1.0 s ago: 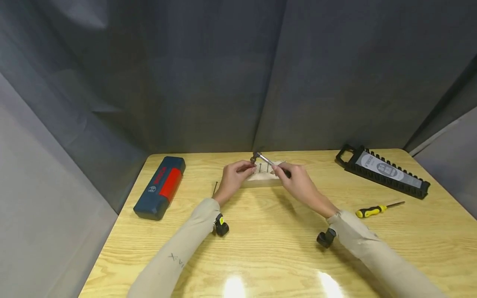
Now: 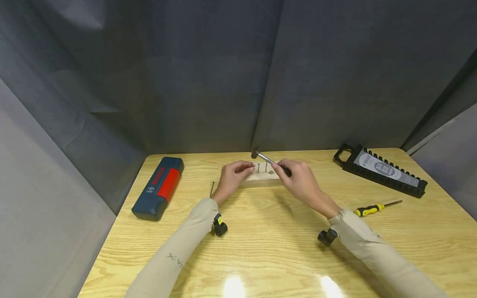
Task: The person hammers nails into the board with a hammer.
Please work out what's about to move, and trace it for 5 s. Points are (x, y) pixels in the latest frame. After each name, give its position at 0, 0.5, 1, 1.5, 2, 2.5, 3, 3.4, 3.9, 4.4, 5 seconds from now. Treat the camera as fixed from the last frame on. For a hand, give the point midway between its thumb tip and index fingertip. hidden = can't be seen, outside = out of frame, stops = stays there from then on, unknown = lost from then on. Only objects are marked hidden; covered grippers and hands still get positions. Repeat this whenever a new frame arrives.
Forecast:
small claw hammer with black grip: (271, 162) (272, 155) (273, 157) (270, 163) (270, 154) (274, 152) (267, 166) (267, 166) (273, 158) (282, 159) (300, 163)
left hand: (261, 167) (261, 167) (260, 165) (260, 166) (259, 167) (259, 167) (259, 167) (259, 167) (259, 167) (260, 166) (246, 162)
right hand: (279, 166) (279, 164) (280, 163) (281, 166) (278, 164) (280, 164) (279, 170) (278, 171) (279, 170) (290, 168) (307, 169)

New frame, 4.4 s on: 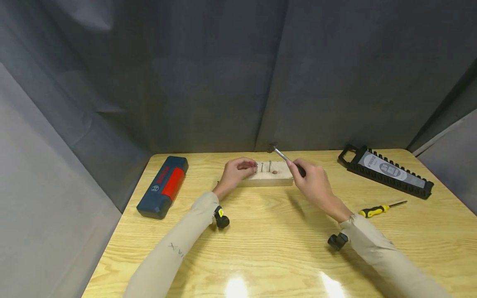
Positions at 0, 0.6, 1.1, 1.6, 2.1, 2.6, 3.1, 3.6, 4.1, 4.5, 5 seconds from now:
small claw hammer with black grip: (286, 159) (304, 163) (308, 160) (305, 162) (302, 162) (288, 160) (282, 160) (270, 162) (269, 162) stops
steel nail: hidden hidden (217, 188) hidden hidden hidden hidden (251, 167) stops
left hand: (263, 166) (250, 162) (226, 182) (226, 183) (245, 167) (257, 164) stops
right hand: (294, 168) (311, 169) (315, 168) (313, 169) (311, 170) (297, 168) (290, 167) (278, 168) (277, 168) (275, 168) (279, 165)

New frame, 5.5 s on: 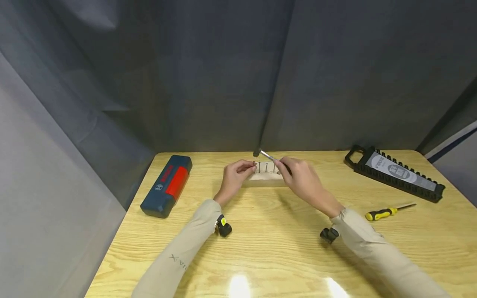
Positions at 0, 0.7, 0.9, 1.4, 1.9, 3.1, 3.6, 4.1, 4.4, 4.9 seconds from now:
small claw hammer with black grip: (273, 160) (278, 151) (279, 149) (272, 158) (268, 165) (268, 164) (272, 160) (275, 152) (269, 161) (275, 157)

